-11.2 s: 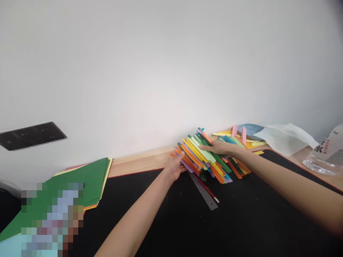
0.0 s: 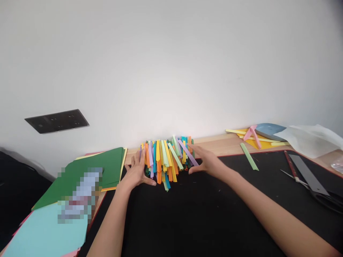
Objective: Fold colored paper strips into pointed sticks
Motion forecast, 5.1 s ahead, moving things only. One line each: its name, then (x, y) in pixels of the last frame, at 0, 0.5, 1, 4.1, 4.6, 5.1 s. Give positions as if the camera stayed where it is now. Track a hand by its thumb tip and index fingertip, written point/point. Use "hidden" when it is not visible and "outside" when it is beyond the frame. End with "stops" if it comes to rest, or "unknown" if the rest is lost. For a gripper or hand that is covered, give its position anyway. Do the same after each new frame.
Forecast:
large bundle of colored paper strips: (165, 160) (164, 158) (164, 158) (164, 151) stops
light green paper strip: (249, 156) (246, 155) (216, 153) hidden hidden hidden
left hand: (154, 184)/(144, 149) (172, 195)/(171, 151) (222, 234)/(223, 208) (180, 177)/(189, 166) (173, 179)/(186, 175) (157, 181)/(173, 179)
right hand: (188, 170)/(186, 145) (243, 156)/(243, 152) (220, 154)/(220, 150) (188, 140)/(181, 140) (187, 141)/(183, 137) (187, 141)/(183, 137)

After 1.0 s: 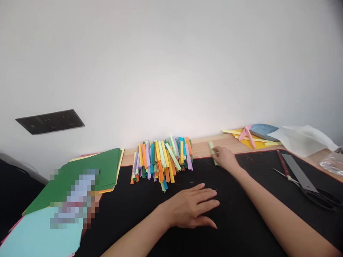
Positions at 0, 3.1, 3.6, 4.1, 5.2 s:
large bundle of colored paper strips: (162, 159) (162, 152) (162, 153) (161, 153) (161, 149)
left hand: (220, 234)/(220, 207) (178, 177)/(187, 167) (171, 180)/(184, 175) (155, 182)/(171, 179) (150, 169)/(164, 167)
right hand: (217, 154)/(217, 150) (186, 140)/(179, 141) (185, 141)/(181, 137) (185, 141)/(181, 138) (182, 144)/(183, 138)

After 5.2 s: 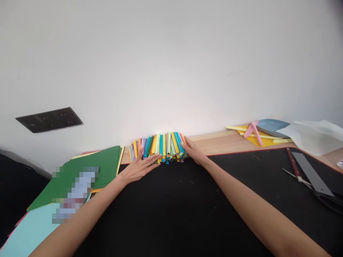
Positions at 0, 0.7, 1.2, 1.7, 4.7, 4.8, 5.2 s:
large bundle of colored paper strips: (159, 148) (154, 150) (153, 151) (152, 152) (149, 153) stops
light green paper strip: hidden hidden hidden hidden (177, 139) (181, 133) (168, 159)
right hand: (181, 142)/(183, 135) (174, 146)/(172, 147) (168, 172)/(173, 138) (168, 169)/(167, 138) (176, 149)/(182, 150) (179, 147)/(182, 148) (176, 168)/(182, 175)

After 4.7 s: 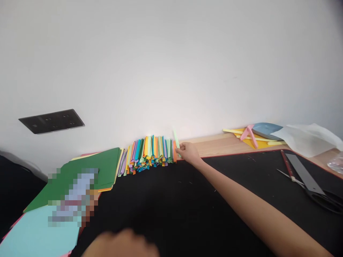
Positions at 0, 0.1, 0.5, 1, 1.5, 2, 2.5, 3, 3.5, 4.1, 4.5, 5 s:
light green paper strip: (176, 140) (180, 134) (168, 158) (169, 168) (172, 170) (177, 168) (180, 169) (175, 175) (176, 167) (183, 165) (185, 166) (188, 170)
right hand: (175, 150)/(181, 151) (178, 147)/(181, 149) (175, 167)/(180, 174) (177, 166)/(182, 179) (179, 172)/(184, 180) (189, 167)/(193, 171) (195, 164)/(195, 170) (180, 175)/(180, 178) (194, 169)/(195, 174) (177, 170)/(175, 169) (176, 173)/(176, 172) (172, 179)/(174, 177)

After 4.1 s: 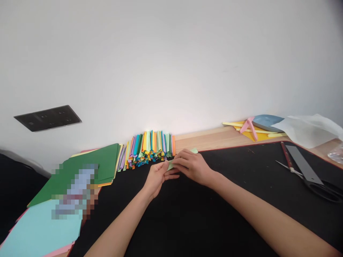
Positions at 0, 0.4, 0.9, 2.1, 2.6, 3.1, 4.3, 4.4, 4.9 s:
light green paper strip: (181, 159) (183, 160) (186, 164) (178, 168) (187, 176) stops
right hand: (175, 164)/(173, 164) (175, 167)/(175, 167) (170, 173)/(173, 172) (177, 163)/(169, 158) (173, 164)/(175, 164) (173, 166)/(176, 168) (175, 168)/(178, 169) stops

